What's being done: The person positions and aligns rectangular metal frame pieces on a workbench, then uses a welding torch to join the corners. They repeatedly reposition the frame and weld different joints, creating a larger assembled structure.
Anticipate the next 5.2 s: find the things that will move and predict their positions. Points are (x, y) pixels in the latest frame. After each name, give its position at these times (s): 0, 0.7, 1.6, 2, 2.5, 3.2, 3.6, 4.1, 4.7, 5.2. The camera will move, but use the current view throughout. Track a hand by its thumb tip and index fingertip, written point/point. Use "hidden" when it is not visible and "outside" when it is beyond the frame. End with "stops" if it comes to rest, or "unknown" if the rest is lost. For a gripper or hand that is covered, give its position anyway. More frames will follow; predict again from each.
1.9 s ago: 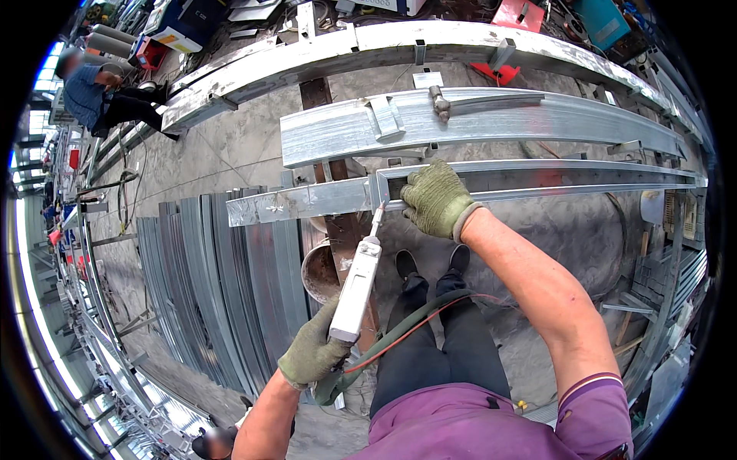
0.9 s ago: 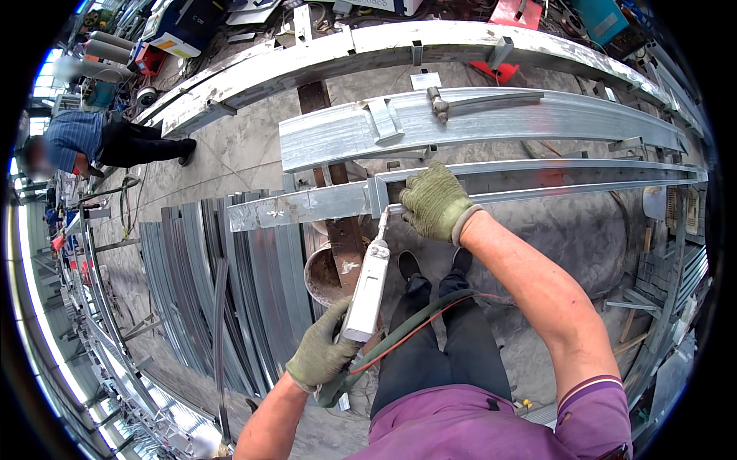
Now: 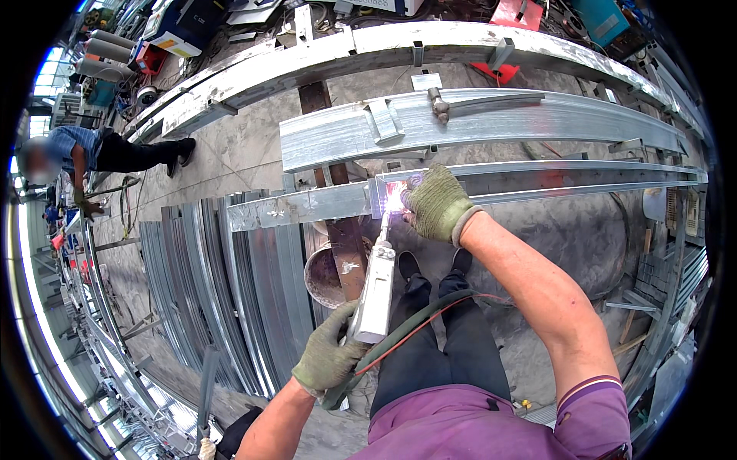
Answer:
white handheld welding torch: (375, 290) (377, 294) (372, 298) (289, 298) (222, 296) (512, 220) (552, 183) (547, 183) (556, 195) (555, 223)
long narrow rectangular metal frame: (530, 178) (530, 178) (530, 178) (530, 178) (530, 178) (587, 166) (577, 172) (573, 178) (624, 168) (654, 177)
left hand: (378, 334)/(365, 306) (375, 340)/(364, 311) (372, 341)/(361, 317) (303, 345)/(315, 336) (285, 316)/(283, 295) (506, 236)/(478, 218) (544, 215)/(513, 195) (537, 214)/(514, 190) (550, 211)/(536, 191) (566, 232)/(549, 213)
right hand: (411, 213)/(414, 202) (413, 214)/(410, 196) (412, 214)/(404, 188) (463, 224)/(462, 201) (472, 303)/(472, 284) (583, 182)/(577, 163) (594, 182)/(586, 168) (612, 175)/(614, 169) (626, 182)/(625, 175) (644, 186)/(643, 184)

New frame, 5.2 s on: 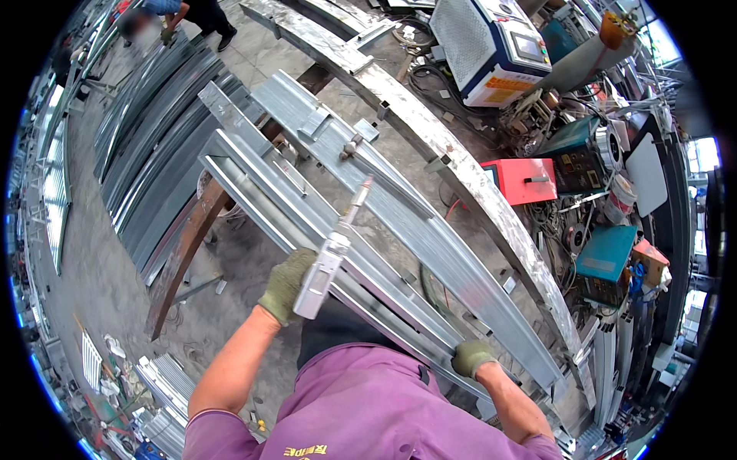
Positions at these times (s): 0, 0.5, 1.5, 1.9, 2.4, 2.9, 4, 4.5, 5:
white handheld welding torch: (322, 273) (267, 290) (299, 322) (322, 307) (320, 294) (303, 295) (294, 288) (277, 292) (282, 295)
long narrow rectangular metal frame: (397, 316) (378, 326) (351, 333) (328, 331) (327, 340) (326, 336) (317, 327) (312, 337) (315, 342)
left hand: (325, 287)/(324, 262) (285, 307)/(279, 291) (317, 339)/(313, 330) (326, 328)/(321, 321) (322, 326)/(313, 316) (302, 313)/(303, 308) (293, 308)/(287, 295) (287, 314)/(279, 306) (298, 315)/(286, 309)
right hand: (456, 360)/(459, 360) (445, 353)/(444, 351) (456, 306)/(456, 296) (414, 329)/(417, 313) (406, 311)/(423, 302) (402, 309)/(409, 280) (395, 292)/(374, 264) (393, 293)/(376, 272) (385, 295)/(376, 283)

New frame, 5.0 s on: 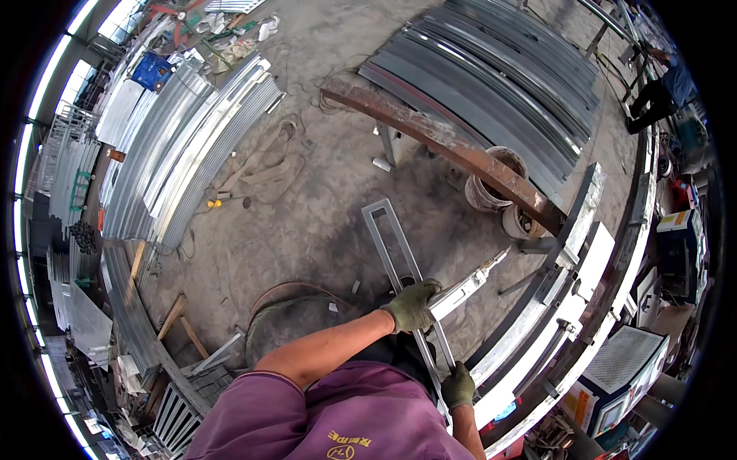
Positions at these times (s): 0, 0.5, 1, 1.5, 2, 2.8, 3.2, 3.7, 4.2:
white handheld welding torch: (458, 294) (483, 318) (486, 310) (488, 299) (483, 297) (453, 272) (463, 285) (475, 279) (396, 224)
long narrow rectangular metal frame: (435, 351) (436, 353) (428, 342) (426, 325) (426, 325) (437, 351) (446, 367) (452, 377) (441, 347)
left hand: (439, 312)/(441, 298) (467, 338)/(463, 298) (401, 278)/(400, 234) (375, 253)/(374, 219) (390, 246)/(392, 211) (380, 280)/(380, 275) (411, 340)/(413, 327) (436, 339)/(430, 341) (402, 308)/(396, 304)
right hand: (450, 376)/(456, 363) (446, 340)/(459, 326) (454, 313)/(473, 295) (454, 294)/(479, 284) (452, 294)/(475, 282) (423, 279)/(446, 266) (441, 295)/(460, 282) (496, 359)/(503, 358) (527, 364)/(531, 368)

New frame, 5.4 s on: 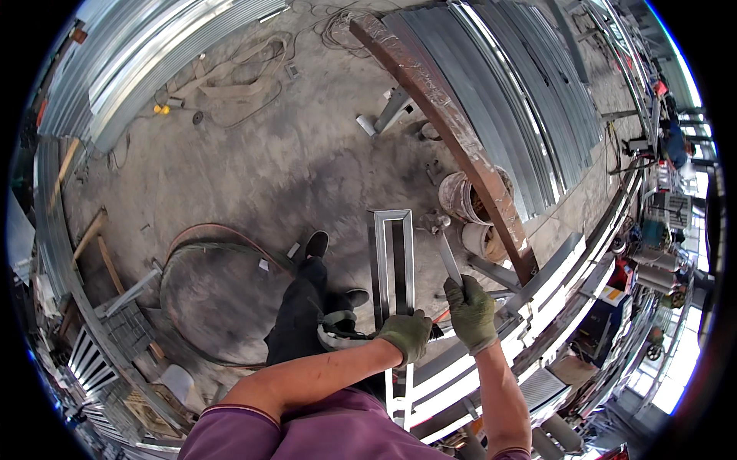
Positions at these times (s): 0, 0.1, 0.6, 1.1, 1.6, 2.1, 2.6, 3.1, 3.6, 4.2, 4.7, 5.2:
white handheld welding torch: (461, 336) (457, 338) hidden hidden hidden hidden (489, 316) (495, 322) (494, 323) (494, 326) stops
long narrow rectangular metal frame: (398, 339) (398, 339) (401, 341) (401, 338) (402, 339) (405, 335) (409, 336) (416, 343) (414, 347) (411, 345) (403, 347) (403, 347)
ball-peen hammer with metal handle: (449, 258) (443, 253) (445, 254) (457, 246) (441, 257) (436, 251) (460, 94) (440, 100) (429, 143) (428, 171) (411, 214) (437, 193)
left hand: (420, 344)/(420, 327) (421, 343)/(422, 328) (421, 343)/(423, 330) (423, 345)/(425, 329) (429, 341)/(428, 331) (432, 340)/(430, 326) (436, 343)/(438, 333) (441, 349)/(444, 341) (439, 355)/(441, 345) (434, 355)/(437, 343) (429, 356)/(433, 344) (429, 359)/(431, 346)
right hand: (449, 284)/(455, 282) (446, 278)/(453, 276) (446, 277)/(456, 276) (448, 274)/(455, 278) (434, 277)/(442, 275) (438, 275)/(448, 278) (472, 121)/(478, 134) (446, 129)/(453, 139) (434, 177)/(450, 177) (436, 189)/(459, 203) (430, 213)/(452, 223) (449, 209)/(468, 217)

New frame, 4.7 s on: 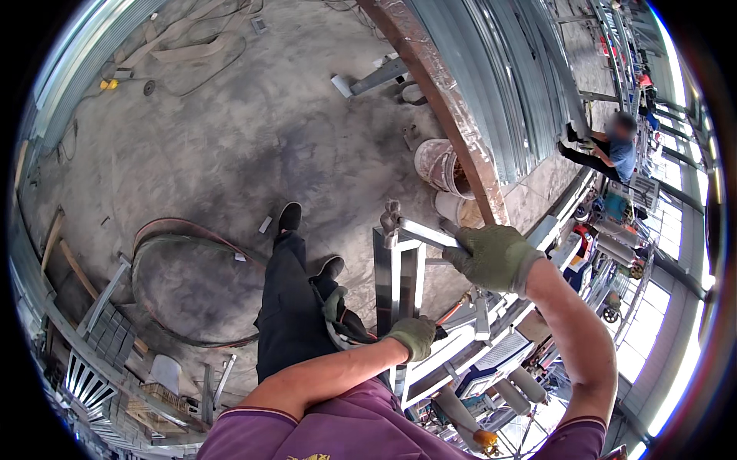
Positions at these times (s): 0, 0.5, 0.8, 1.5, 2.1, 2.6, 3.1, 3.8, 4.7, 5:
white handheld welding torch: (480, 316) (480, 318) (477, 320) (471, 333) (467, 353) (475, 307) (478, 311) (450, 300) (439, 283) (455, 302)
long narrow rectangular metal frame: (400, 333) (399, 333) (396, 334) (393, 331) (392, 333) (393, 331) (395, 330) (397, 356) (412, 369) (401, 362)
ball-peen hammer with metal handle: (427, 235) (452, 208) (457, 228) (451, 224) (459, 239) (434, 283) (449, 277) (446, 355) (438, 347) (441, 362)
left hand: (425, 342)/(426, 328) (425, 344)/(424, 330) (422, 346)/(421, 331) (415, 355)/(413, 334) (412, 354)/(410, 336) (420, 343)/(415, 329) (417, 340)/(416, 327) (395, 330)/(392, 313) (406, 346)/(400, 339) (400, 360)/(402, 345)
right hand: (452, 242)/(467, 245) (469, 235)/(479, 235) (472, 246)/(478, 243) (465, 243)/(470, 257) (462, 267)/(459, 283) (438, 306)/(446, 303) (445, 300)/(451, 304) (434, 371)/(434, 370) (427, 351)/(432, 350) (430, 342)/(437, 329)

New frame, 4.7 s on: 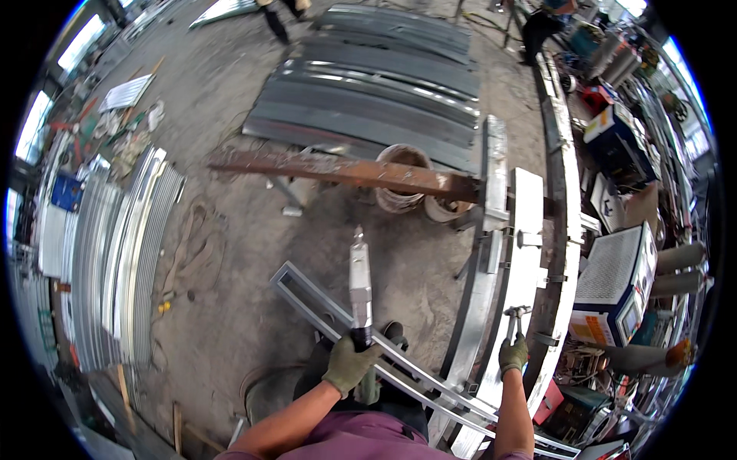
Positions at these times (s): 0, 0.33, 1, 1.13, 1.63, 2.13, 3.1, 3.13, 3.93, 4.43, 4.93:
white handheld welding torch: (360, 276) (394, 279) (343, 310) (323, 315) (316, 322) (316, 322) (304, 335) (304, 336) (303, 339) stops
long narrow rectangular metal frame: (397, 366) (371, 363) (321, 337) (315, 335) (312, 336) (314, 349) (298, 314) stops
left hand: (380, 347)/(372, 344) (390, 364)/(387, 349) (315, 336)/(330, 326) (311, 333)/(328, 326) (313, 367)/(340, 364) (315, 363)/(335, 355) (281, 367)/(305, 366) (281, 367)/(304, 366) (293, 386)/(305, 376) (283, 379)/(304, 372) (284, 379)/(300, 371)
right hand: (505, 341)/(514, 335) (387, 329)/(397, 314) (328, 332)/(332, 324) (307, 335)/(313, 326) (300, 341)/(308, 331) (304, 350)/(311, 342) (278, 355)/(290, 343) (277, 355)/(289, 343) (273, 349)/(283, 341) stops

